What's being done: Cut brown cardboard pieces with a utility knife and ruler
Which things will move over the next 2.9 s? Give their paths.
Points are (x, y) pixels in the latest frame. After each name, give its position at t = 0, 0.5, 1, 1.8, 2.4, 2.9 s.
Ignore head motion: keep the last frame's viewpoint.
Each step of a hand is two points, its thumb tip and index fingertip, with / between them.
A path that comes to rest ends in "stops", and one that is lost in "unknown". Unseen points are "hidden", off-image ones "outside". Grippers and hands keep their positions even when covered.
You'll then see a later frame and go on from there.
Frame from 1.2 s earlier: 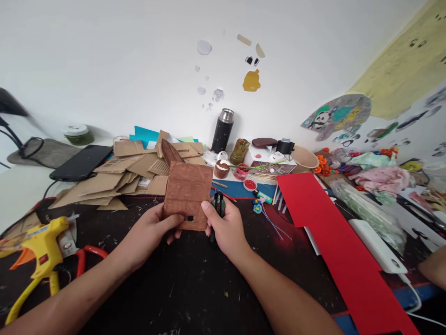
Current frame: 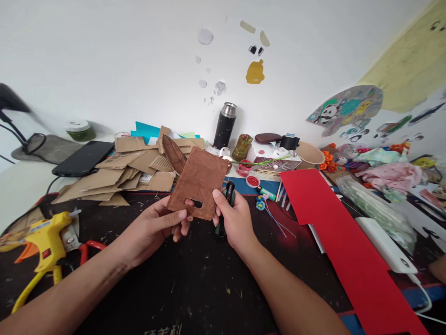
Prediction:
brown cardboard piece with slot: (199, 183) (197, 186) (201, 184) (184, 199) (181, 187) (181, 187)
black and green utility knife: (225, 207) (223, 210) (224, 209) (225, 211) (216, 218) (223, 212)
left hand: (190, 212)/(191, 206) (188, 212)/(190, 205) (180, 197)/(181, 196) (167, 182)/(169, 181) (170, 186)/(166, 183) (174, 191)/(174, 184)
right hand: (214, 188)/(221, 204) (212, 189)/(219, 205) (212, 189)/(220, 204) (214, 187)/(218, 197) (205, 195)/(211, 210) (213, 188)/(218, 201)

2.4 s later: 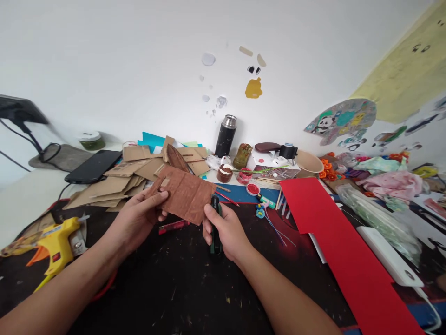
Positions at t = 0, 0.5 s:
right hand: (206, 202)/(211, 217) (213, 195)/(219, 208)

